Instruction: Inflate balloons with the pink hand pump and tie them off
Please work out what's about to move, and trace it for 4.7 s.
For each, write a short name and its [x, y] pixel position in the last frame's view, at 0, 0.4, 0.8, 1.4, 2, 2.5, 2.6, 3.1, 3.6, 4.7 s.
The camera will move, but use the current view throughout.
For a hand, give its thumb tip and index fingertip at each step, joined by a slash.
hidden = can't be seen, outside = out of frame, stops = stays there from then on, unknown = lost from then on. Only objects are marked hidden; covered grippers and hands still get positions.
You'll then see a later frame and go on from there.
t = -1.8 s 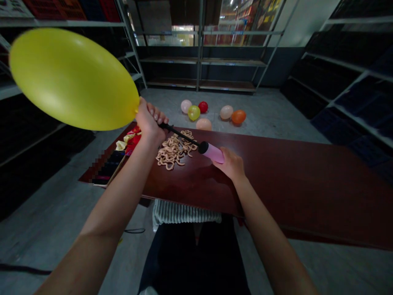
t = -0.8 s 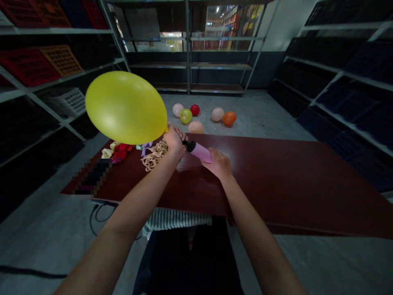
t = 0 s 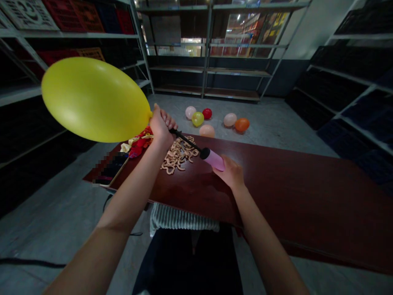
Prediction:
large yellow balloon: [96, 99] [170, 86] [163, 106] [106, 111] [135, 77] [156, 104] [149, 109] [102, 113] [125, 87] [119, 122]
pink hand pump: [209, 156] [217, 148] [211, 152] [204, 158] [216, 151] [212, 152] [208, 153] [203, 158] [213, 152] [204, 157]
left hand: [154, 102]/[161, 118] [199, 107]/[204, 121] [193, 124]/[194, 133] [151, 117]/[155, 129] [183, 97]/[192, 112] [192, 120]/[195, 131] [186, 121]/[189, 134] [151, 118]/[155, 130] [174, 101]/[180, 118] [160, 122]/[165, 135]

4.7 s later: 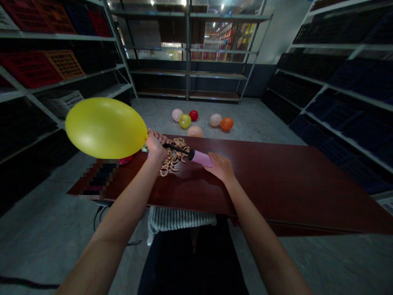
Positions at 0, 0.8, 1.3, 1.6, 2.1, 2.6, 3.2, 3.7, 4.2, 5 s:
large yellow balloon: [106, 128] [147, 78] [122, 107] [109, 123] [59, 80] [170, 78] [131, 114] [76, 112] [99, 73] [124, 139]
pink hand pump: [196, 156] [211, 146] [202, 151] [197, 155] [202, 152] [215, 146] [198, 155] [196, 156] [207, 148] [197, 156]
left hand: [150, 126]/[156, 138] [188, 102]/[194, 115] unknown
right hand: [205, 164]/[208, 157] [211, 157]/[216, 152] [208, 160]/[211, 153] [207, 163]/[209, 155] [208, 161]/[212, 153] [212, 156]/[218, 152] [207, 162]/[209, 156] [206, 164]/[208, 157] [209, 159]/[213, 152] [207, 163]/[209, 156]

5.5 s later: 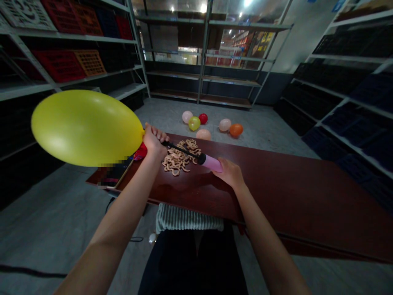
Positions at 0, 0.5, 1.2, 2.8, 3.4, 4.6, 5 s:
large yellow balloon: [87, 128] [144, 52] [150, 102] [177, 94] [106, 109] [142, 114] [122, 114]
pink hand pump: [205, 161] [222, 152] [215, 153] [217, 151] [208, 159] [211, 155] [208, 159]
left hand: [147, 121]/[153, 134] [194, 93]/[200, 111] [192, 117]/[197, 130] [199, 124]/[203, 131] [144, 122]/[159, 130] [189, 128]/[194, 138] [165, 125]/[168, 136]

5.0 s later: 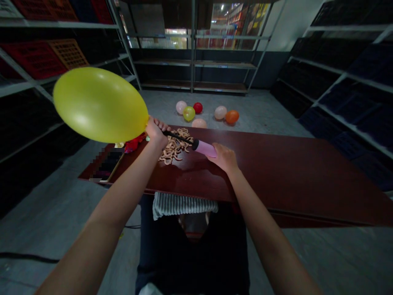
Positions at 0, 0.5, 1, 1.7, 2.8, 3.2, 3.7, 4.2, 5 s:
large yellow balloon: [101, 105] [88, 59] [141, 72] [58, 90] [153, 96] [121, 111] [66, 87] [161, 68] [103, 93]
pink hand pump: [200, 146] [203, 142] [212, 139] [198, 148] [205, 144] [199, 146] [202, 143] [210, 141] [198, 146]
left hand: [151, 115]/[155, 125] [144, 91]/[152, 105] [192, 104]/[198, 116] [143, 109]/[149, 122] [188, 120]/[188, 128] [166, 115]/[167, 126] [142, 96]/[151, 110] [194, 112]/[197, 120] [149, 106]/[154, 121]
right hand: [208, 155]/[211, 148] [209, 154]/[213, 145] [212, 150]/[218, 143] [207, 156]/[210, 148] [212, 154]/[215, 149] [208, 156]/[211, 151] [209, 155]/[213, 148] [213, 152]/[218, 147] [206, 157]/[210, 151]

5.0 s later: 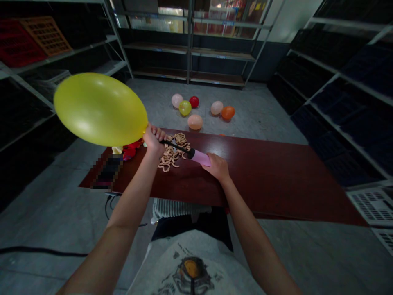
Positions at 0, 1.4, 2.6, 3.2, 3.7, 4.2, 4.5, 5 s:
large yellow balloon: [101, 110] [130, 110] [156, 96] [121, 92] [67, 84] [168, 68] [137, 71] [41, 70]
pink hand pump: [195, 155] [199, 152] [206, 148] [198, 152] [198, 152] [209, 147] [201, 149] [197, 155]
left hand: [148, 118]/[153, 134] [174, 119]/[177, 134] [190, 119]/[193, 129] [169, 123]/[169, 133] [143, 104]/[150, 119] [197, 111]/[199, 126] [184, 116]/[186, 128] [138, 101]/[149, 118]
right hand: [203, 163]/[206, 157] [204, 160]/[208, 156] [209, 158]/[214, 152] [204, 160]/[208, 155] [204, 161]/[208, 154] [208, 156]/[214, 151] [203, 158]/[209, 152] [200, 162]/[205, 153]

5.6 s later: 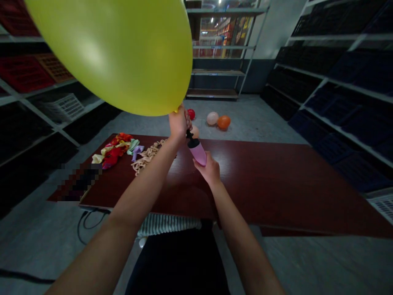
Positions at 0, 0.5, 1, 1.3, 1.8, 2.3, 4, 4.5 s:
large yellow balloon: [117, 48] [84, 59] outside [51, 48] [150, 41] outside hidden [196, 114]
pink hand pump: [196, 148] [189, 150] [183, 154] [192, 150] [188, 151] [180, 156] [202, 174] [202, 174]
left hand: [181, 99]/[183, 116] [167, 105]/[171, 120] [118, 71]/[129, 97] [163, 91]/[170, 111] [176, 119]/[172, 124] [124, 90]/[127, 108] unknown
right hand: [194, 160]/[201, 156] [191, 162]/[198, 155] [190, 164]/[197, 156] [193, 162]/[200, 157] [191, 162]/[199, 155] [189, 166]/[195, 157] [180, 160]/[176, 150] [191, 147]/[184, 139]

